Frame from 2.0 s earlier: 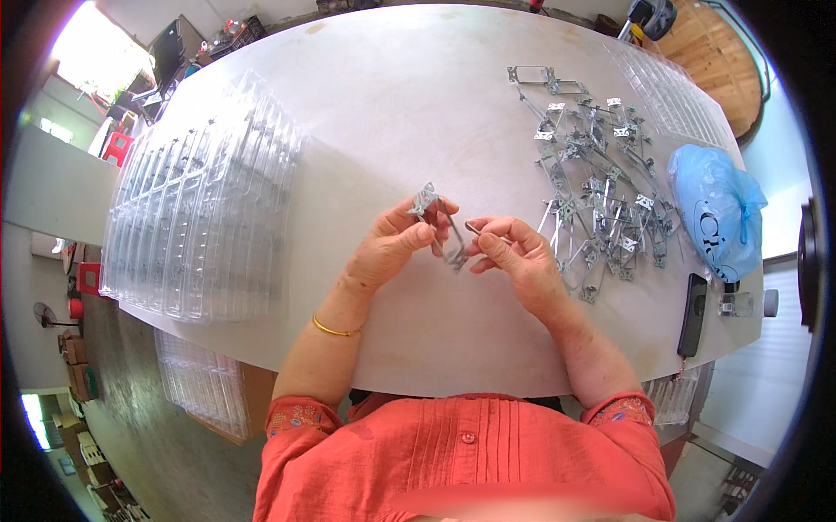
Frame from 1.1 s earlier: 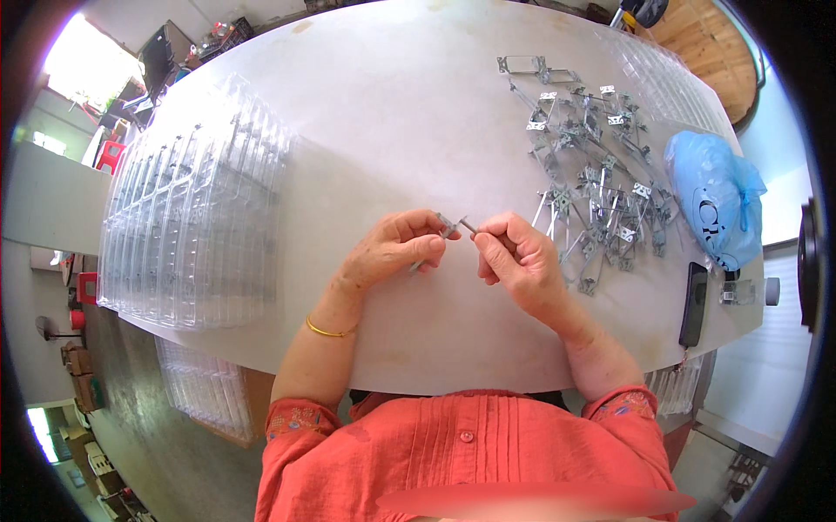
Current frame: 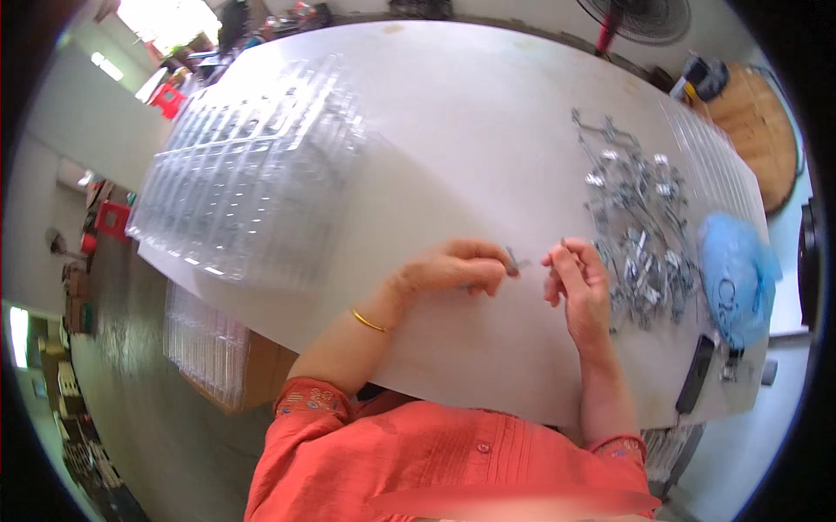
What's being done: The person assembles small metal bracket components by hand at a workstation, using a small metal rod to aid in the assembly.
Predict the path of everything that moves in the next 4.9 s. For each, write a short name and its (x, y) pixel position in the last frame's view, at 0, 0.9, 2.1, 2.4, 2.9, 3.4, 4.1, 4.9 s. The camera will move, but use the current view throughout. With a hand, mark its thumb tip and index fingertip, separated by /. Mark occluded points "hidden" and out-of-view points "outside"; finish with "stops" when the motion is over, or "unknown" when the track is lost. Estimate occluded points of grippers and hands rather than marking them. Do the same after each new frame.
small metal rod: (563, 244) (523, 264) (526, 269) (520, 276) (524, 265) (531, 253) (525, 262) (517, 263)
metal wire bracket: (507, 265) (507, 273) (491, 281) (491, 284) (488, 262) (478, 262) (472, 252) (286, 107)
left hand: (505, 278)/(512, 283) (499, 281)/(507, 280) (497, 265)/(506, 280) (497, 278)/(506, 282) (498, 268)/(505, 261) (465, 258)/(490, 246) (461, 287)/(461, 284) (280, 108)/(280, 103)
right hand: (561, 251)/(558, 249) (538, 264)/(524, 270) (535, 278)/(544, 279) (525, 282)/(537, 288) (540, 266)/(537, 299) (547, 257)/(540, 291) (537, 266)/(536, 293) (530, 265)/(532, 292)

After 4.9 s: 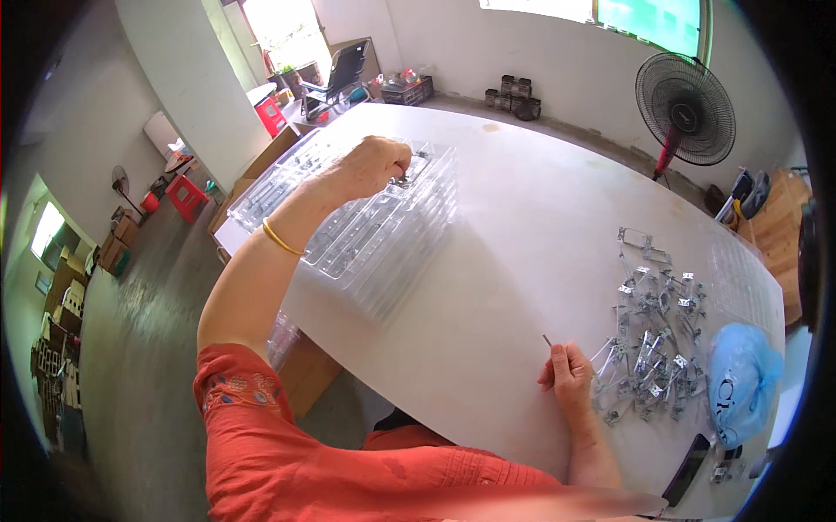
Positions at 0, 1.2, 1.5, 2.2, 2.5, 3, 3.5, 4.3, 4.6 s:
small metal rod: (547, 341) (553, 342) (550, 343) (554, 340) (552, 338) (542, 346) (526, 354) (517, 359) (516, 359)
clear plastic tray: (280, 337) (280, 337) (280, 337) (250, 325) (238, 323) (187, 317) (223, 185) (350, 183) (352, 183)
left hand: (402, 170)/(402, 166) (234, 212)/(236, 206) (226, 308)/(226, 305) (260, 350)/(257, 346) (247, 344)/(246, 342) (199, 339)/(198, 340) (227, 210)/(227, 212) (323, 187)/(320, 193) (324, 191)/(323, 195)
right hand: (558, 343)/(554, 367) (559, 347)/(556, 355) (557, 347)/(557, 354) (558, 345)/(559, 354) (558, 344)/(558, 356) (550, 349)/(550, 360) (536, 359)/(540, 364) (525, 366)/(531, 368) (525, 367)/(531, 368)

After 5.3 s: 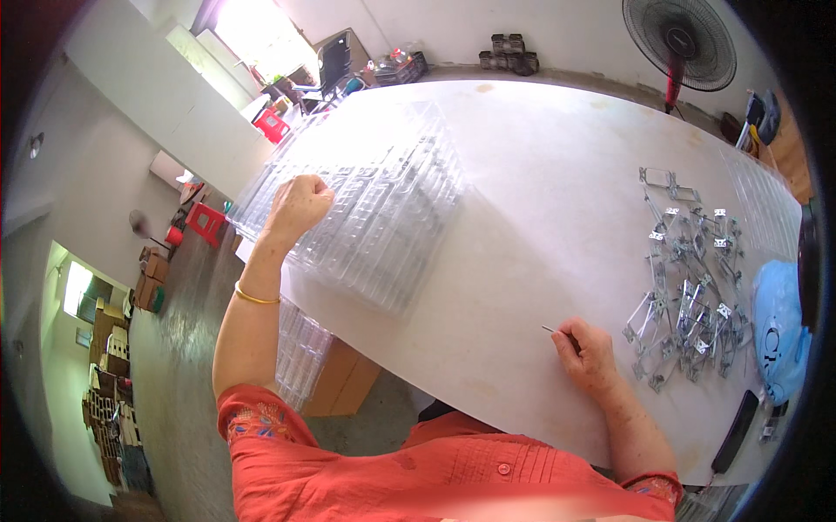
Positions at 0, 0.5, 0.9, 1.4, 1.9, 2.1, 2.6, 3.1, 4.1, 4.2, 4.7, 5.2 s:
small metal rod: (549, 330) (559, 325) (568, 321) (576, 314) (582, 308) (583, 311) (571, 313) (569, 314) (563, 315) (565, 316) (581, 309) (578, 293)
clear plastic tray: (347, 176) (338, 182) (338, 182) (338, 182) (366, 173) (375, 180) (362, 176) (361, 174) (353, 182) stops
left hand: (329, 192)/(322, 196) (382, 237)/(376, 234) (525, 340)/(526, 331) (241, 279)/(238, 274) (232, 219)/(243, 215) (244, 216)/(252, 209) (236, 218)/(244, 212) (241, 208)/(250, 213) (239, 211)/(247, 215) (240, 211)/(247, 215) (236, 236)/(254, 234) (266, 248)/(286, 243)
right hand: (558, 337)/(566, 338) (568, 330)/(572, 333) (575, 325)/(577, 327) (585, 317)/(584, 323) (591, 312)/(592, 321) (591, 312)/(592, 322) (579, 318)/(582, 323) (576, 320)/(579, 323) (572, 322)/(575, 325) (573, 322)/(576, 325) (588, 314)/(588, 318) (585, 299)/(584, 306)

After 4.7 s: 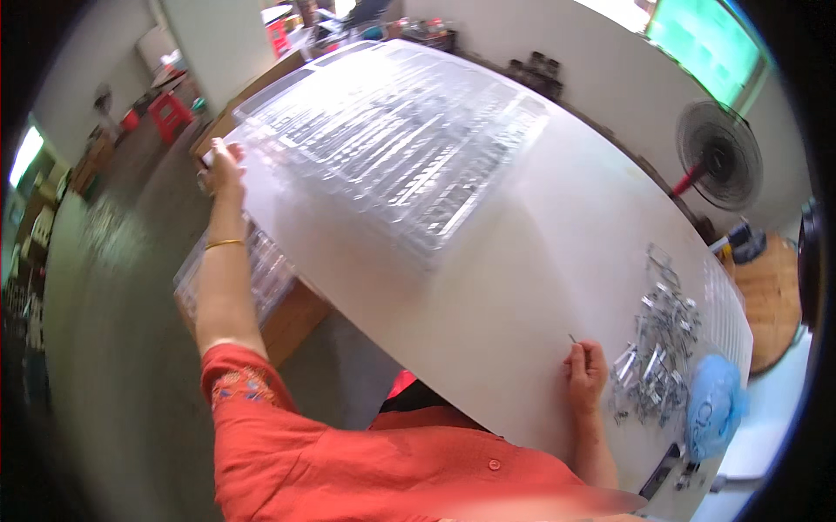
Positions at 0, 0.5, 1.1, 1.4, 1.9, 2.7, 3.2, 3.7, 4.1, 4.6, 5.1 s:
small metal rod: (572, 339) (577, 326) (571, 327) (570, 327) (568, 328) (564, 332) (541, 336) (521, 407) (522, 408) (519, 403) (535, 395)
clear plastic tray: (392, 130) (392, 130) (395, 141) (399, 135) (456, 137) (510, 138) (542, 142) stops
stack of clear plastic trays: (392, 159) (391, 174) (393, 172) (396, 169) (448, 164) (491, 166) (503, 159) stops
metal wire bracket: hidden hidden hidden hidden hidden hidden hidden (615, 360) (610, 361) (591, 368) (595, 366)
metal wire bracket: hidden hidden hidden hidden hidden hidden hidden (618, 369) (611, 368) (591, 382) (599, 382)
metal wire bracket: hidden hidden hidden hidden hidden hidden hidden (630, 371) (623, 371) (609, 369) (612, 370)
left hand: (214, 140)/(235, 144) (246, 165)/(266, 167) (245, 168)/(257, 162) (252, 168)/(258, 163) (299, 158)/(305, 156) (341, 146)/(347, 146) (540, 255)/(556, 251) (614, 354)/(613, 339) (614, 355)/(605, 342) (592, 359)/(581, 355) (402, 220)/(387, 201)
right hand: (578, 346)/(576, 349) (583, 333)/(579, 339) (576, 335)/(572, 339) (574, 335)/(571, 338) (573, 337)/(570, 340) (568, 340)/(565, 341) (549, 344)/(546, 342) (530, 416)/(529, 412) (528, 416)/(529, 411) (530, 411)/(529, 406) (543, 401)/(544, 396)

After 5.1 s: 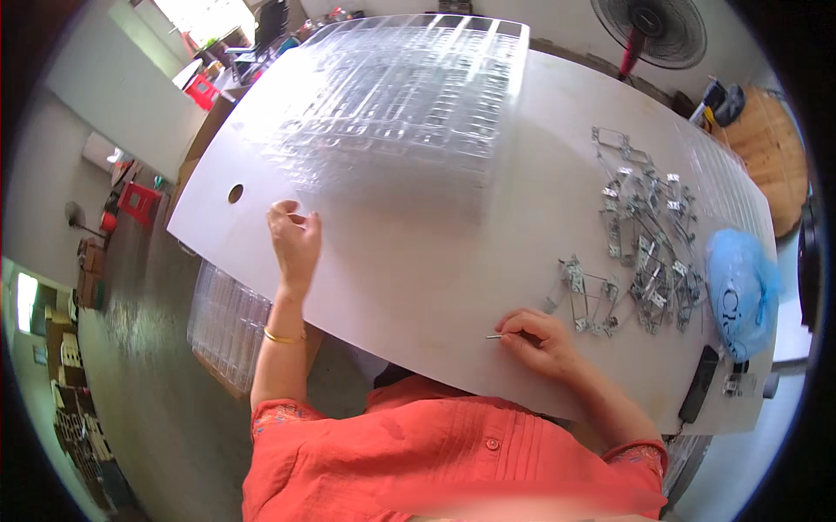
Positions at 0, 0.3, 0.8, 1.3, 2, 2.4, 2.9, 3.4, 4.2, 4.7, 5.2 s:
small metal rod: (495, 337) (449, 276) (455, 241) (487, 188) (568, 271) (529, 285) (512, 298) (527, 291) (469, 303) (465, 304) (453, 317)
clear plastic tray: (392, 85) (392, 85) (399, 76) (423, 54) (434, 62) hidden hidden hidden hidden hidden hidden
stack of clear plastic trays: (385, 124) (385, 124) (404, 111) (428, 89) (422, 121) stops
metal wire bracket: (558, 284) (558, 284) (558, 284) (558, 284) (558, 289) (541, 287) (493, 291) (439, 296) (448, 333) (434, 344) (428, 336)
metal wire bracket: (579, 303) (579, 303) (579, 303) hidden hidden hidden (503, 320) (502, 283) stops
metal wire bracket: (593, 282) (593, 282) (593, 282) hidden hidden (578, 284) (547, 285) (563, 275) stops
left hand: (315, 214)/(296, 203) (301, 200)/(276, 177) (310, 185)/(300, 180) (347, 145)/(334, 137) (371, 271)/(365, 253) (471, 335)/(470, 313) (467, 308)/(464, 303) (399, 301)/(401, 305) (408, 329)/(412, 330) (427, 319)/(437, 337) (418, 318)/(423, 333)
right hand: (507, 340)/(507, 335) (461, 280)/(464, 277) (461, 254)/(464, 254) (492, 193)/(495, 195) (577, 277)/(579, 272) (541, 293)/(543, 289) (519, 308)/(521, 307) (537, 298)/(540, 296) (480, 313)/(481, 312) (479, 311)/(481, 310) (463, 325)/(466, 327)

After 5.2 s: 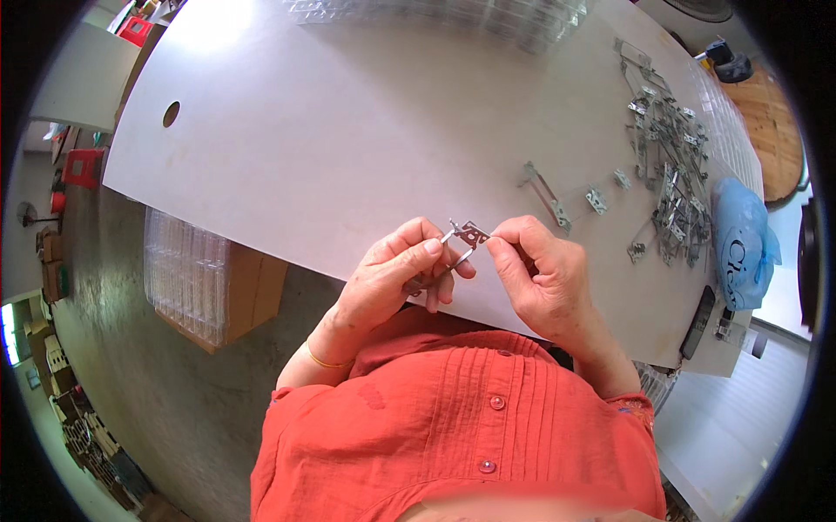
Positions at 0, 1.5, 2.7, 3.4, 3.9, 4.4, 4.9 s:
small metal rod: (483, 235) (486, 227) (460, 248) (443, 248) (439, 265) (452, 259) (466, 237)
metal wire bracket: (444, 258) (436, 251) (447, 286) (423, 270) (431, 269) (422, 249) (426, 250)
left hand: (434, 236)/(440, 256) (419, 230)/(431, 248) (441, 306)/(436, 298) (400, 261)/(409, 270) (427, 300)/(427, 286) (436, 281)/(425, 217) (439, 284)/(414, 234)
right hand: (497, 246)/(503, 250) (495, 242)/(492, 241) (462, 249)/(471, 246) (463, 257)/(460, 251) (449, 271)/(458, 268) (466, 268)/(456, 267) (478, 247)/(471, 250)

